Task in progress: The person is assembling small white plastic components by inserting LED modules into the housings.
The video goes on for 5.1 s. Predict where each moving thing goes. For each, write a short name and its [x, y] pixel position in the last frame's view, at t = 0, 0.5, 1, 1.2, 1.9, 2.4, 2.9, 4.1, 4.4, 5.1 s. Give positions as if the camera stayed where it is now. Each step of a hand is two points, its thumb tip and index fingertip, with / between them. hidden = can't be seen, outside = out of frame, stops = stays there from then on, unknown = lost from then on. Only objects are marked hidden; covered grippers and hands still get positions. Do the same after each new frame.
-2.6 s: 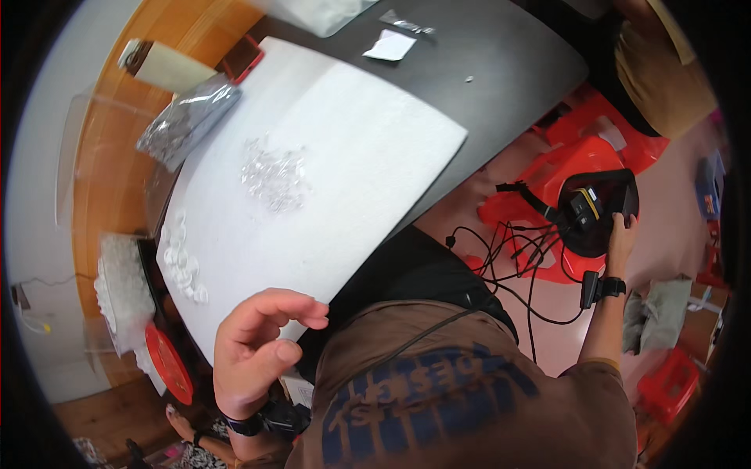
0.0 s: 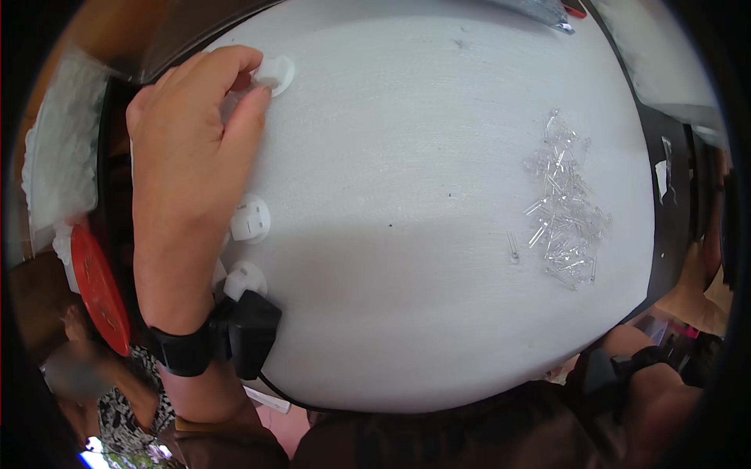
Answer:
white round plastic housing: [275, 74] [273, 60] [570, 290] [612, 256] [605, 95] [620, 170] [625, 172] [615, 201] stops
clear two-legged LED: hidden hidden hidden hidden hidden hidden hidden [588, 241] [589, 241] [574, 218]
left hand: [261, 96]/[254, 66] [265, 72]/[253, 43] [472, 348]/[615, 283] [567, 306]/[669, 263] [495, 247]/[526, 233] [515, 257]/[518, 259] [488, 268]/[514, 261] [542, 268]/[590, 207] [539, 270]/[598, 212] [535, 241]/[568, 189]

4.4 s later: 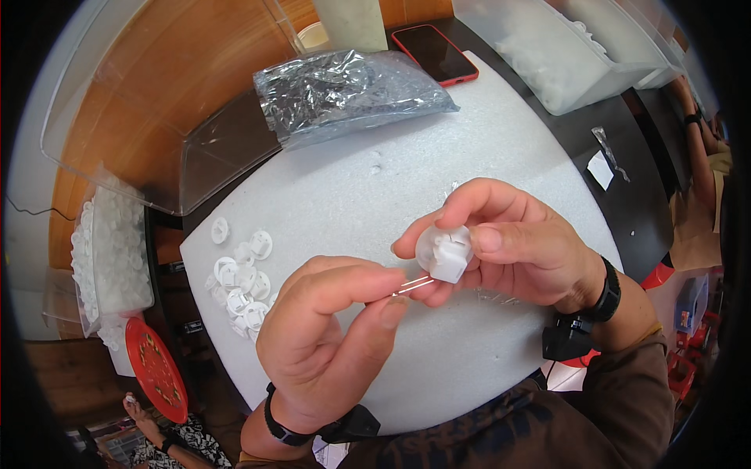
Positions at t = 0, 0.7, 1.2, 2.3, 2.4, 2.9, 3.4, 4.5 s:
white round plastic housing: [445, 252] [437, 254] [440, 252] [441, 266] [442, 266] [444, 256] [440, 267] [431, 273]
clear two-legged LED: [411, 286] [414, 275] [415, 278] [433, 282] [433, 283] [436, 279] [429, 287] [413, 281]
left hand: [395, 306]/[389, 276] [398, 292]/[395, 265] [407, 296]/[396, 267] [409, 301]/[416, 279] [410, 302]/[417, 281] [414, 303]/[423, 286] [409, 298]/[416, 280] [409, 289]/[402, 276]
right hand: [480, 234]/[425, 211] [471, 259]/[407, 213] [473, 272]/[433, 215] [464, 305]/[433, 240] [462, 301]/[439, 242] [457, 290]/[443, 249] [462, 301]/[435, 261] [453, 311]/[425, 249]

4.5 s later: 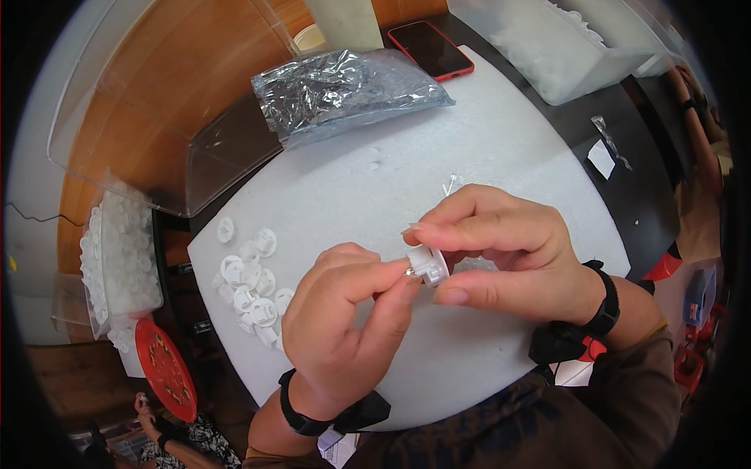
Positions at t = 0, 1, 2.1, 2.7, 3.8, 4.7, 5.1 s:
white round plastic housing: [427, 264] [426, 260] [459, 197] hidden hidden hidden hidden
clear two-legged LED: [411, 272] [401, 265] [433, 204] hidden hidden hidden hidden
white round plastic housing: [266, 242] [266, 242] [266, 242] hidden [273, 241] [454, 239] [504, 90]
left hand: [407, 280]/[399, 267] [391, 276]/[384, 261] [375, 253]/[386, 244] [340, 221]/[350, 215] [276, 244]/[268, 227] [395, 274]/[365, 219] [411, 248]/[412, 222]
right hand: [451, 301]/[420, 240] [443, 292]/[422, 239] [472, 243]/[459, 165] [590, 40]/[544, 7] [477, 171]/[461, 175] [468, 213]/[413, 227] [529, 76]/[494, 84]

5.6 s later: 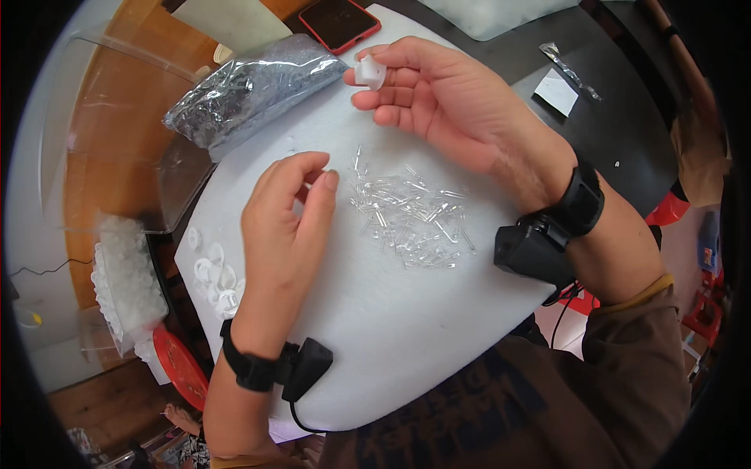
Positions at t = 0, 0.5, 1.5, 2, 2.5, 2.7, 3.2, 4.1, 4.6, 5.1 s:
white round plastic housing: [370, 72] [337, 165] [323, 158] [315, 165] [312, 180] [309, 182] [309, 176] [308, 187] [297, 186] [295, 174]
clear two-legged LED: hidden hidden [289, 203] [287, 199] [298, 204] [302, 207] [310, 211] [317, 215] [309, 211] [314, 204]
left hand: [331, 179]/[324, 162] [369, 133]/[369, 133] [256, 179]/[273, 171] [253, 205]/[267, 188] [266, 206]/[277, 195] [271, 212]/[279, 199] [301, 234]/[282, 206] [306, 229]/[287, 220] [304, 222]/[281, 213] [315, 226]/[287, 208]
right hand: [387, 46]/[367, 58] [358, 105]/[288, 143] [368, 131]/[314, 151] [355, 137]/[315, 151] [357, 149]/[313, 158] [355, 151]/[311, 159] [361, 148]/[309, 153] [361, 173]/[319, 156] [353, 170]/[323, 158] [358, 194]/[346, 167]

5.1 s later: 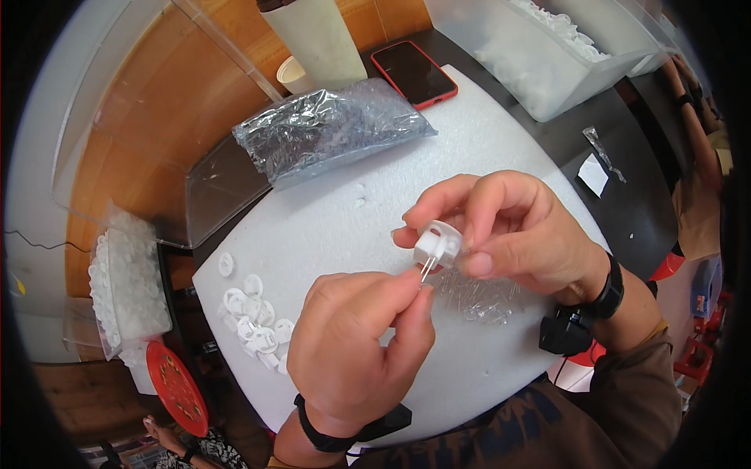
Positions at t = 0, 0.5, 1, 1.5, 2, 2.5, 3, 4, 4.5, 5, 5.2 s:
left hand: [413, 286]/[414, 272] [420, 291]/[418, 276] [419, 288]/[410, 270] [417, 292]/[417, 276] [406, 292]/[411, 281] [408, 292]/[418, 280] [416, 283]/[404, 266] [411, 294]/[416, 277] [415, 281]/[410, 270] [395, 281]/[400, 264] [392, 279]/[399, 260]
right hand: [476, 266]/[474, 243] [470, 270]/[481, 247] [473, 270]/[433, 212] [471, 277]/[454, 216] [470, 283]/[456, 221] [465, 279]/[453, 225] [467, 261]/[417, 213] [470, 258]/[439, 216] [466, 265]/[450, 229] [463, 264]/[435, 222] [463, 263]/[429, 218]

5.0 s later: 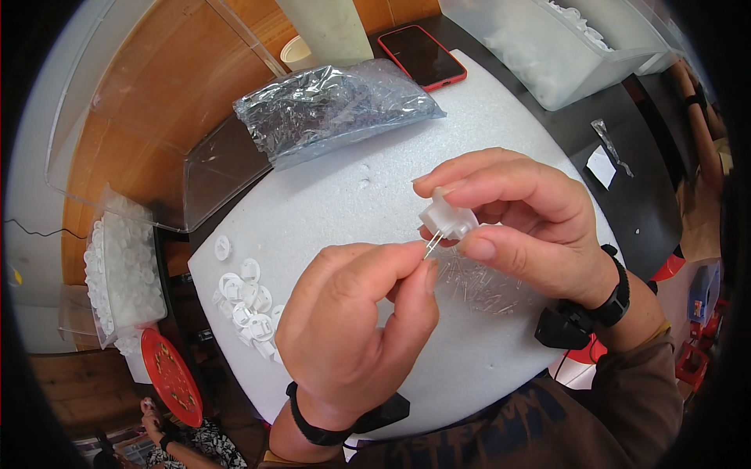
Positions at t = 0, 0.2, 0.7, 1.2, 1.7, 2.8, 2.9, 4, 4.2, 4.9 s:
right hand: [476, 247]/[448, 200] [476, 246]/[442, 195] [475, 239]/[437, 186] [476, 250]/[441, 196] [478, 247]/[437, 194] [479, 249]/[449, 198] [478, 250]/[449, 200] [481, 235]/[440, 182] [477, 240]/[443, 187] [475, 262]/[446, 201]

